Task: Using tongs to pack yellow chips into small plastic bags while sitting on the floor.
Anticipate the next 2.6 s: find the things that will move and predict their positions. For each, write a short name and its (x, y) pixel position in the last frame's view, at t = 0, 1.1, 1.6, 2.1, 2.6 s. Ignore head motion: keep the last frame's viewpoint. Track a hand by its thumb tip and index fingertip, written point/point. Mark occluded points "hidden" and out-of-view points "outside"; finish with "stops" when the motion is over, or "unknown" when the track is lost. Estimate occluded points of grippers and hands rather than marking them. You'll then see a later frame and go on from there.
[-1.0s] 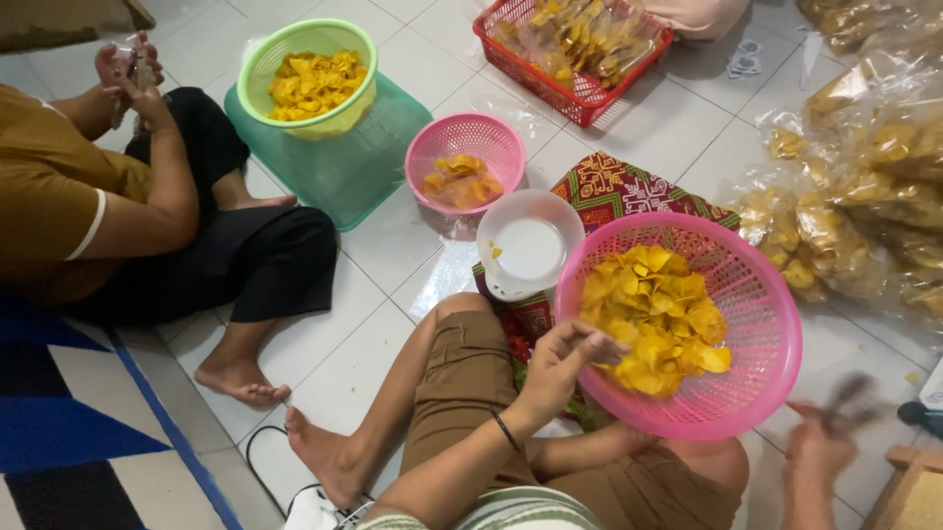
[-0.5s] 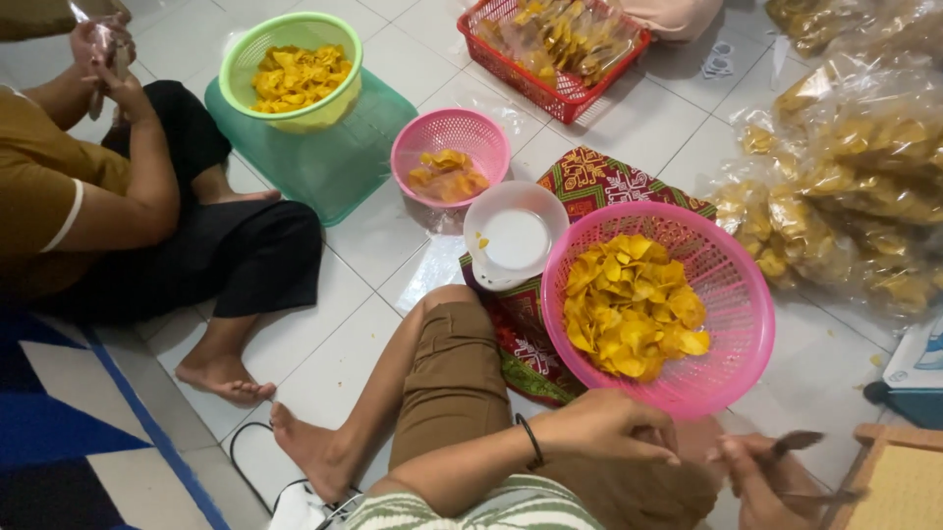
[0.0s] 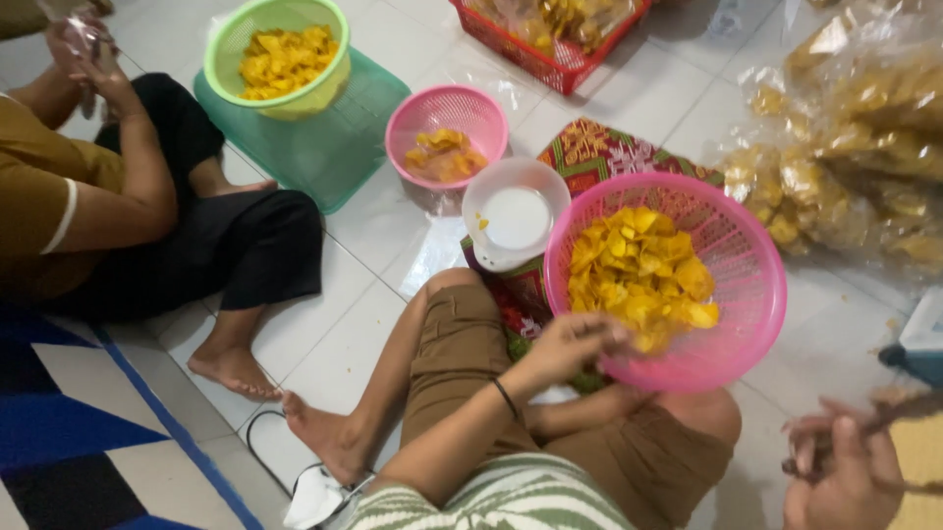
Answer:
metal tongs: (872, 445) (699, 399) (762, 398) (789, 409) (774, 410)
small clear plastic bag: (648, 347) (674, 297) (668, 347) (696, 356) (659, 340)
left hand: (617, 334)/(629, 334) (624, 332)/(640, 312) (631, 371)/(652, 356) (650, 379)/(663, 366) (618, 331)/(628, 321)
right hand: (851, 430)/(839, 408) (757, 381)/(655, 358) (721, 398)/(722, 387) (726, 397)/(753, 390) (760, 398)/(734, 372)

